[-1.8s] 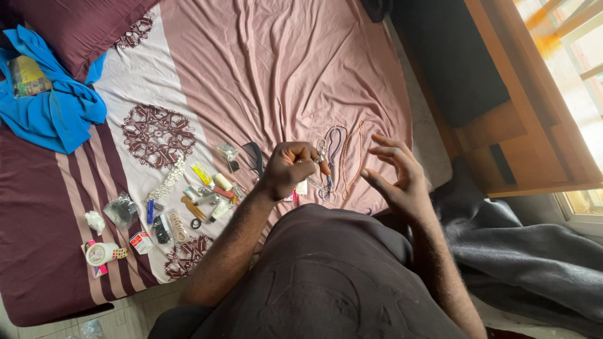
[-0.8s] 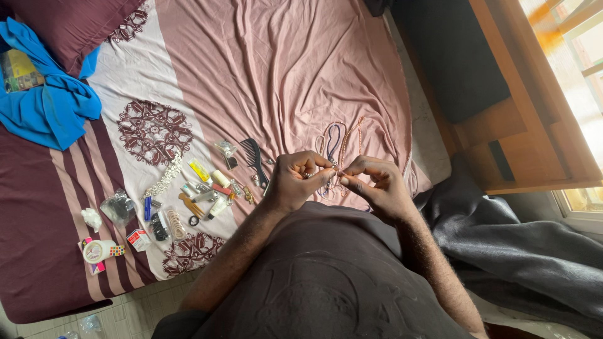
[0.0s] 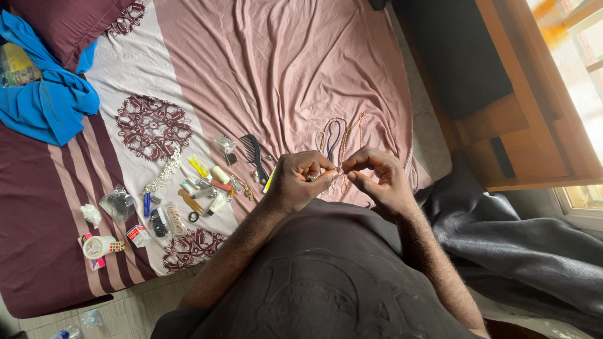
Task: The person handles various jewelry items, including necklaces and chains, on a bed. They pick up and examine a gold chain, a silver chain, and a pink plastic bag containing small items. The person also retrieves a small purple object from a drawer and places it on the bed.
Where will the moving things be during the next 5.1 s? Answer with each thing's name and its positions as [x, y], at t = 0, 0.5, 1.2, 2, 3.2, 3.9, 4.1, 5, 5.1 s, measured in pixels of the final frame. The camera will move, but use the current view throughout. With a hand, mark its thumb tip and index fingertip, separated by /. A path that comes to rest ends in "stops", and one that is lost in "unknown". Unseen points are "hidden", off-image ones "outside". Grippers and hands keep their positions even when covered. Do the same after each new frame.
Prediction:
silver chain necklace with charms: [316, 175] [320, 175] [321, 176] [296, 156] [302, 177] [323, 173] [323, 177] [287, 128] [296, 117]
thin pink string: [340, 170] [342, 173] [339, 176] [371, 156] [356, 183] [330, 176] [332, 176] [447, 165] [452, 164]
left hand: [335, 176]/[327, 175] [335, 180]/[327, 173] [334, 183]/[330, 171] [284, 156]/[282, 144] [300, 168]/[304, 162] [315, 177]/[315, 169] [314, 177]/[312, 170] [283, 135]/[286, 116] [293, 118]/[297, 102]
right hand: [346, 176]/[345, 170] [349, 176]/[349, 176] [344, 179]/[345, 178] [399, 156]/[398, 159] [353, 185]/[362, 177] [333, 180]/[332, 178] [339, 176]/[338, 178] [451, 151]/[444, 156] [454, 150]/[450, 153]

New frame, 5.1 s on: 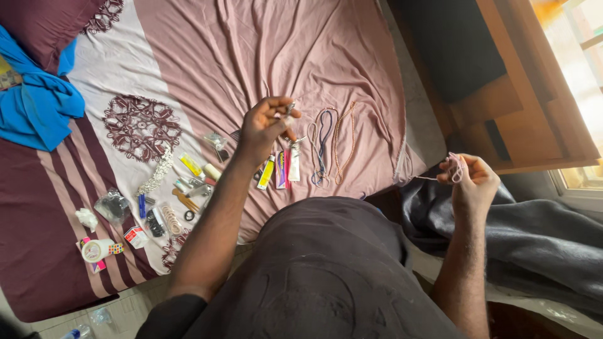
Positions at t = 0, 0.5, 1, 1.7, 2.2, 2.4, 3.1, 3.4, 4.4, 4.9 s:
silver chain necklace with charms: [291, 113] [316, 78] [306, 123] stops
thin pink string: [454, 169] [453, 158] [429, 127] [331, 207] [245, 325] outside outside outside outside hidden
left hand: [286, 123]/[289, 104] [313, 78]/[314, 66] [318, 114]/[316, 104] [330, 216]/[328, 210] outside/[239, 337] outside outside outside outside outside
right hand: [457, 155]/[452, 157] [456, 148]/[449, 151] [423, 135]/[421, 137] [339, 216]/[336, 209] [256, 294]/[252, 303] outside outside outside outside outside

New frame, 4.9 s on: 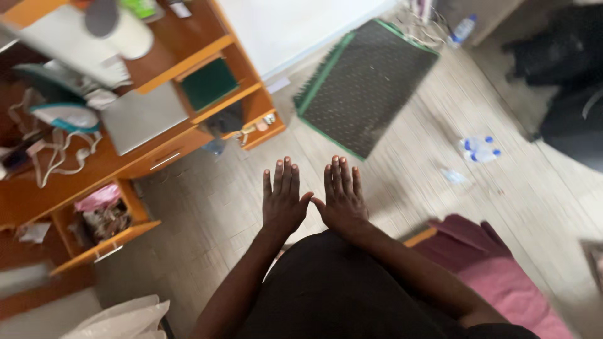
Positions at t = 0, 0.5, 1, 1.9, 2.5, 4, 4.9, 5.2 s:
left hand: [312, 194]/[293, 166] [259, 224]/[220, 220] [204, 337]/outside outside outside outside outside outside
right hand: [312, 201]/[329, 165] [258, 220]/[244, 173] [203, 275]/[164, 255] [174, 302]/[174, 300] [152, 293]/[152, 287] outside outside outside

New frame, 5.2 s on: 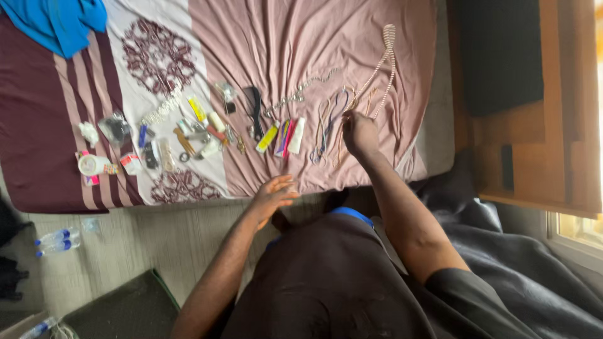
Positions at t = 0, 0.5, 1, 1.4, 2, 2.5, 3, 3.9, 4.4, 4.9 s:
orange and white beaded necklace: [384, 73] [356, 112] stops
gold chain necklace: hidden hidden hidden hidden hidden hidden outside outside outside [281, 286]
left hand: [290, 188]/[291, 177] [272, 201]/[272, 190] [289, 266]/[296, 243] outside outside outside outside [365, 337]/[372, 331] [253, 293]/[247, 299] [262, 245]/[269, 244]
right hand: [343, 121]/[342, 119] [333, 201]/[331, 191] [336, 265]/[349, 248] outside outside outside outside outside outside [308, 316]/[301, 314]

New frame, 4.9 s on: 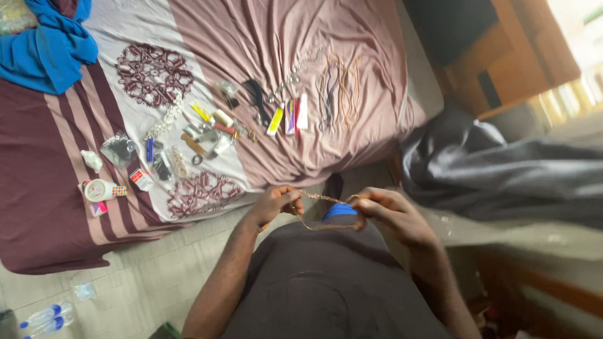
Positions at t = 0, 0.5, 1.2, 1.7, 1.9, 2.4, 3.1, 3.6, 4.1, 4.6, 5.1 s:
gold chain necklace: [327, 207] [372, 54] [386, 103] stops
purple mascara tube: outside outside outside outside outside outside outside outside [463, 323] outside outside
left hand: [295, 194]/[300, 197] [336, 124]/[329, 113] [297, 78]/[310, 81] [322, 92]/[334, 100] [342, 138]/[350, 148] [396, 297]/[394, 283] outside/[447, 327] [419, 326]/[431, 309] [424, 321]/[425, 305] [468, 334]/[468, 316] [454, 317]/[451, 307]
right hand: [364, 203]/[354, 212] [371, 58]/[373, 59] [364, 145]/[368, 138] [376, 205]/[376, 210] [352, 260]/[355, 263] outside outside [421, 315]/[423, 312] [432, 315]/[433, 312] [467, 334]/[467, 331] [474, 331]/[459, 319]

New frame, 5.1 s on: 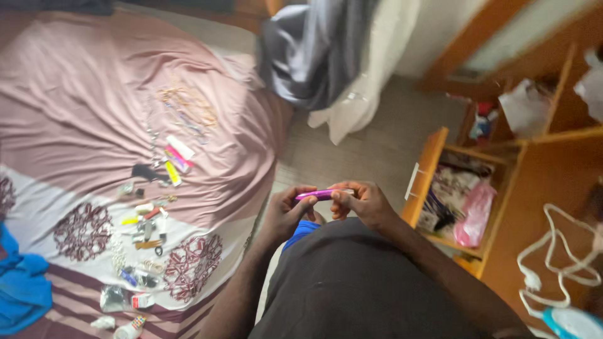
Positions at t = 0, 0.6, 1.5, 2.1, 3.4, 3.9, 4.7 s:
purple mascara tube: [320, 195] [178, 237] [112, 175] [91, 195] [80, 204] [79, 196] [83, 185]
left hand: [312, 200]/[314, 191] [171, 245]/[178, 232] [97, 199]/[117, 194] [63, 222]/[83, 215] [68, 226]/[69, 221] [74, 219]/[74, 214] [93, 193]/[87, 187]
right hand: [335, 193]/[328, 193] [200, 231]/[196, 213] [142, 160]/[129, 157] [128, 158]/[134, 162] [124, 170]/[114, 166] [117, 164]/[106, 161] [112, 176]/[93, 169]

